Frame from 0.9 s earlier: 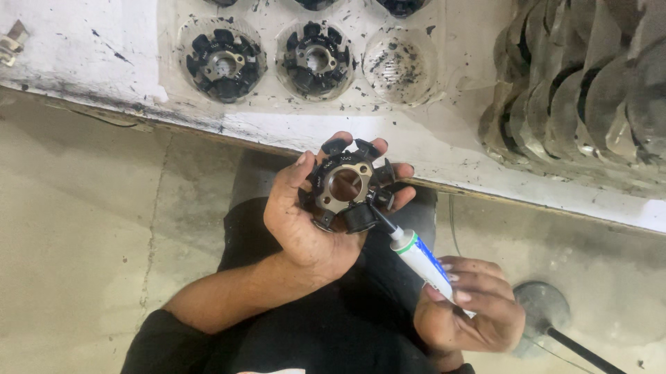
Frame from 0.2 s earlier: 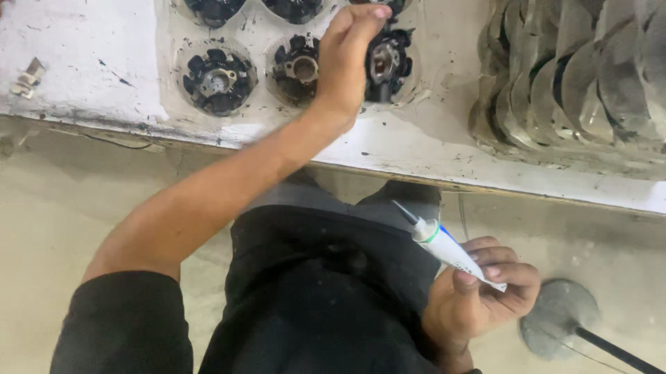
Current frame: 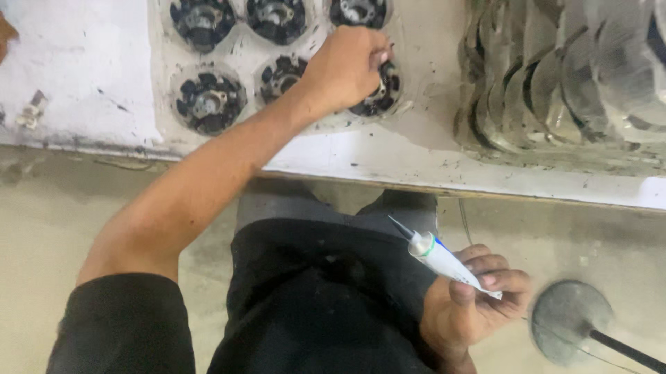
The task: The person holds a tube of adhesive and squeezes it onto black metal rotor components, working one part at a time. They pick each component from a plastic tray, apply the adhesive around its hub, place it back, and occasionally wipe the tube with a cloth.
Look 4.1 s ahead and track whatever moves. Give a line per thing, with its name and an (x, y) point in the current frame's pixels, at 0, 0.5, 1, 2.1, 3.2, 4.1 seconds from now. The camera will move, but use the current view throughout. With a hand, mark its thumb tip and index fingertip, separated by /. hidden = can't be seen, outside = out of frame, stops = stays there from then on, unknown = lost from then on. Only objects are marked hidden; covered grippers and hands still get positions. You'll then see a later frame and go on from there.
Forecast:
white and blue adhesive tube: (444, 263) (441, 223) (434, 236) (408, 274) (414, 270) (415, 273)
black metal rotor: (358, 10) (365, 5) (301, 124) (271, 205) (285, 195) (307, 201)
left hand: (379, 60)/(384, 55) (391, 18)/outside (291, 180)/(306, 89) (303, 228)/(349, 182) (255, 185)/(311, 160) (281, 180)/(332, 165)
right hand: (459, 276)/(481, 283) (473, 241)/(461, 217) (455, 257)/(465, 249) (417, 281)/(447, 297) (428, 280)/(464, 297) (433, 279)/(464, 296)

